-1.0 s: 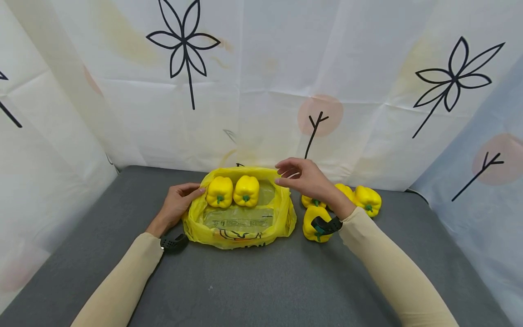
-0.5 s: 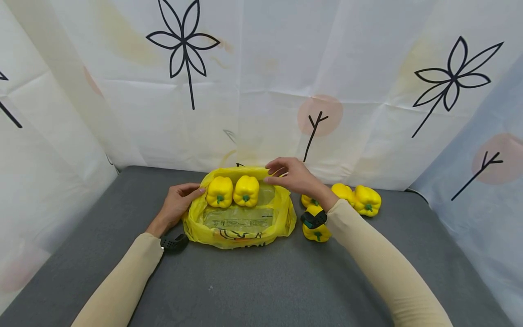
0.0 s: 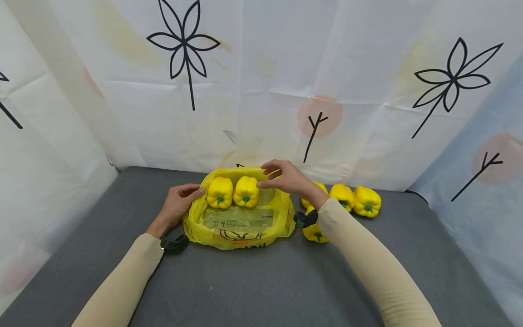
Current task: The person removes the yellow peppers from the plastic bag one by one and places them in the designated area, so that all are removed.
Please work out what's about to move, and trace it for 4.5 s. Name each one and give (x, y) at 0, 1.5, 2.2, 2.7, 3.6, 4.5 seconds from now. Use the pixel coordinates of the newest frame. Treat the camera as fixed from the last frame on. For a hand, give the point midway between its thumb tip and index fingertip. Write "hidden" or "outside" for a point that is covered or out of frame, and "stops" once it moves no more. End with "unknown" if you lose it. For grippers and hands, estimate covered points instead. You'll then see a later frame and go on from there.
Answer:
right hand: (258, 177) (247, 179) (246, 178) (245, 178) (244, 181) (243, 187)

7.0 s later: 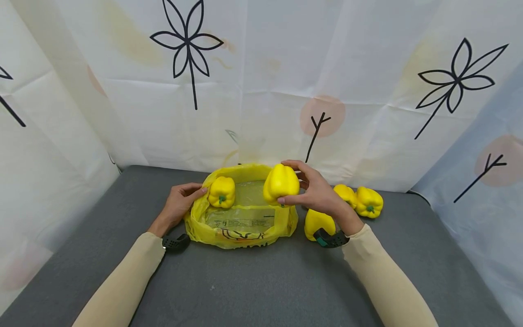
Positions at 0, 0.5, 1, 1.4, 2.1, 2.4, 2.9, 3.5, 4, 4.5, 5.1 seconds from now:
yellow bell pepper: (281, 184) (297, 188) (316, 190) (330, 193) (349, 203) (354, 208) (358, 217) (355, 224) (351, 226) stops
right hand: (279, 182) (294, 186) (314, 187) (326, 189) (347, 198) (351, 204) (356, 211) (353, 218) (349, 221) stops

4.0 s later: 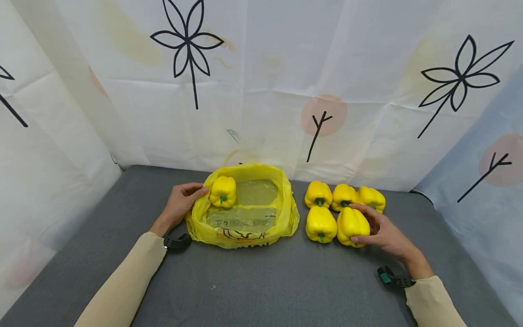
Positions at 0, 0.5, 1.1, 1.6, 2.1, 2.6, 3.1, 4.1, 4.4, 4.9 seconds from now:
right hand: (350, 221) (349, 222) (348, 223) (350, 221) (353, 221) (357, 217) (357, 211) (332, 198) (319, 194) (296, 186)

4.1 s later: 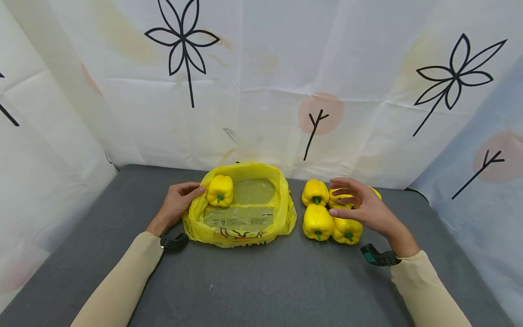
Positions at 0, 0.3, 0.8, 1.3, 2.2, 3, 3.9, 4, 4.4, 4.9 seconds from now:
right hand: (329, 196) (316, 193) (293, 185) (269, 178) (232, 177) (219, 179) (217, 180) (217, 181) (217, 183) (219, 187)

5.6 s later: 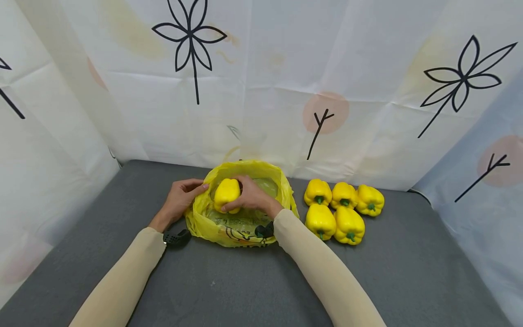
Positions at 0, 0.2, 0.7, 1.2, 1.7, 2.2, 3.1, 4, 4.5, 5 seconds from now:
yellow bell pepper: (227, 195) (228, 196) (228, 192) (231, 184) (236, 169) (248, 151) (282, 159) (313, 170) (328, 179) (346, 185)
right hand: (223, 195) (224, 196) (225, 191) (227, 183) (231, 168) (243, 150) (277, 158) (307, 169) (322, 176) (339, 184)

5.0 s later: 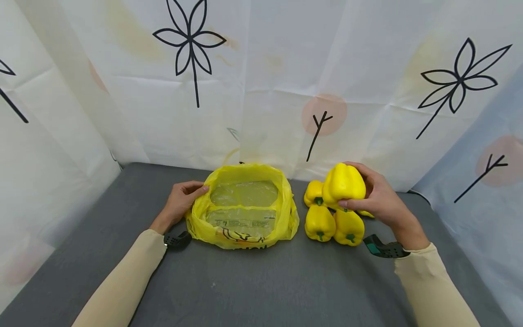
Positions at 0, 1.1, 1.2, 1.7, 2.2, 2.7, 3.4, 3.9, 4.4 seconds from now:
yellow bell pepper: (344, 186) (377, 193) (378, 195) (387, 204) (390, 215) (385, 227) (379, 234) stops
right hand: (338, 185) (371, 192) (372, 193) (381, 200) (385, 211) (380, 223) (376, 230) stops

